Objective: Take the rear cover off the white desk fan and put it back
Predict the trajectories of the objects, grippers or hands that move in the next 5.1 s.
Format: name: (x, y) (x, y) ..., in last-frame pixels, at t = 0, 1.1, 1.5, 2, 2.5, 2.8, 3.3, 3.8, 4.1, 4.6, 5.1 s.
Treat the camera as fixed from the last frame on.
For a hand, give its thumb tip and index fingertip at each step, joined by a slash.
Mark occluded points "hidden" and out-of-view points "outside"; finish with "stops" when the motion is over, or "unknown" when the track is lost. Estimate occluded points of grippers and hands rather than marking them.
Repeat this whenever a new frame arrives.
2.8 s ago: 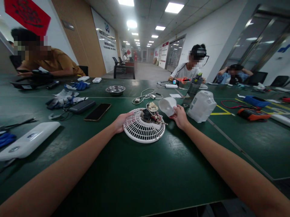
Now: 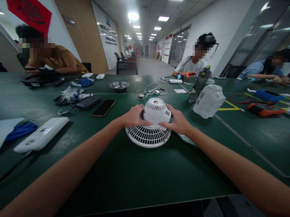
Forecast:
white fan grille with motor: hidden (153, 127) (153, 129) (153, 129) (153, 128) (153, 127) (151, 123) (157, 104) (151, 111) (155, 114) (150, 112)
white vented motor cover: (157, 112) (156, 111) (154, 112) (154, 112) (154, 113) (158, 113) (159, 108) (163, 109) (168, 109) (176, 108) (182, 107)
right hand: (160, 123)/(160, 104) (160, 126)/(161, 100) (161, 127)/(159, 102) (161, 125)/(157, 103) (162, 127)/(158, 104) (166, 123)/(162, 99) (159, 123)/(166, 98) (173, 106)/(166, 104) (169, 109)/(159, 113) (174, 106)/(173, 102) (192, 102)/(200, 91)

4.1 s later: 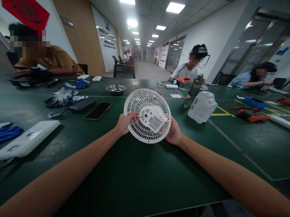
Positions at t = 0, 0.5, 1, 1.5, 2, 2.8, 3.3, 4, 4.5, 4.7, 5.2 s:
white fan grille with motor: (147, 116) (150, 119) (146, 116) (146, 116) (147, 116) (147, 116) (147, 116) (148, 117) (148, 117) (147, 116) (145, 124)
white vented motor cover: (164, 114) (171, 113) (178, 112) (178, 112) hidden hidden hidden hidden hidden hidden hidden
white vented motor cover: hidden hidden hidden hidden hidden hidden (211, 91) (171, 109) (167, 108) stops
stack of white motor covers: (202, 107) (202, 107) (202, 107) (199, 103) (183, 100) (204, 103) (201, 106) stops
left hand: (136, 110)/(137, 113) (139, 113)/(138, 114) (137, 113)/(135, 113) (137, 113)/(136, 113) (137, 113)/(136, 113) (137, 113)/(136, 113) (137, 113)/(136, 113) (137, 113)/(136, 113) (136, 112)/(134, 112) (131, 108)/(132, 109) (129, 107)/(136, 112)
right hand: (165, 114)/(155, 117) (169, 111)/(169, 107) (187, 107)/(194, 97) (193, 109)/(207, 105) (178, 105)/(192, 99) (206, 102)/(218, 99) (205, 101)/(223, 93) (167, 116)/(174, 111) (160, 116)/(153, 122) (161, 116)/(156, 116) (158, 124)/(163, 110)

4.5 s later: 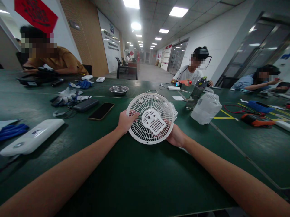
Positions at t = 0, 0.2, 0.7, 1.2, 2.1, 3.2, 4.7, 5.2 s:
white fan grille with motor: (150, 118) (150, 117) (147, 125) (147, 127) (148, 128) (147, 138) (149, 134) (150, 135)
white vented motor cover: (173, 112) (173, 112) (173, 112) (170, 110) (171, 107) (155, 119) stops
left hand: (139, 113)/(137, 113) (134, 109)/(135, 110) (132, 108)/(138, 113) (138, 114)/(139, 114) (137, 113)/(137, 110) (149, 130)/(149, 119) (150, 131)/(152, 104) (153, 134)/(154, 106)
right hand: (163, 118)/(156, 124) (164, 118)/(159, 117) (160, 126)/(166, 112) (168, 116)/(174, 105) (179, 108)/(173, 108) (161, 130)/(162, 111) (162, 131)/(164, 108) (162, 131)/(161, 109)

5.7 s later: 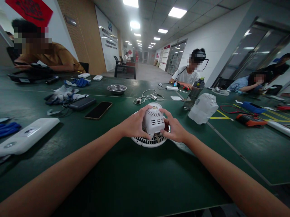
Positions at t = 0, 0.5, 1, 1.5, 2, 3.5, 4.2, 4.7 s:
white fan grille with motor: (149, 135) (149, 134) (148, 128) (151, 115) (151, 119) (145, 115) stops
white vented motor cover: (154, 120) (156, 118) (158, 114) (160, 117) hidden (179, 114) hidden hidden
stack of white motor covers: (203, 108) (203, 108) (203, 108) (203, 108) (203, 108) (200, 94) (198, 104) (199, 105)
left hand: (149, 138)/(152, 106) (154, 134)/(152, 105) (135, 109)/(136, 110) (140, 112)/(140, 111) (140, 114)/(139, 115) (134, 112)/(133, 112) stops
right hand: (161, 132)/(159, 109) (155, 131)/(161, 107) (160, 127)/(166, 106) (166, 117)/(158, 119) unknown

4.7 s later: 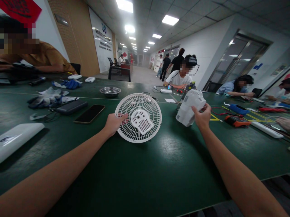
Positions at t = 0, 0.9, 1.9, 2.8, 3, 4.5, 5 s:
white vented motor cover: hidden hidden (173, 102) (163, 118) (163, 118) (163, 118) (165, 114)
right hand: (192, 107)/(204, 102) (194, 106)/(205, 101) (175, 111)/(184, 102) (188, 110)/(204, 102) (184, 113)/(197, 109) (163, 119)/(170, 107) (161, 118)/(164, 110)

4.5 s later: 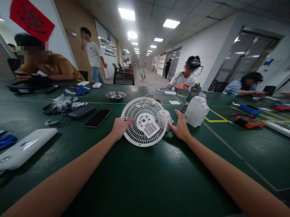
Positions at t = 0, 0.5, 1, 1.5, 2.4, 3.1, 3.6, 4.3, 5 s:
white fan grille with motor: (144, 122) (145, 122) (147, 121) (144, 130) (143, 132) stops
white vented motor cover: (168, 119) (171, 117) (170, 116) (170, 116) (168, 115) (169, 115) (169, 116) (151, 117) (152, 120)
left hand: (134, 118)/(133, 119) (134, 118)/(132, 119) (133, 115)/(133, 117) (124, 110)/(135, 118) (133, 119)/(136, 120) stops
right hand: (169, 122)/(176, 110) (166, 121)/(170, 112) (159, 122)/(151, 123) (157, 129)/(161, 116) (173, 115)/(174, 113) (177, 114)/(171, 115) (176, 114)/(171, 115) (154, 130)/(160, 112) (157, 130)/(160, 113)

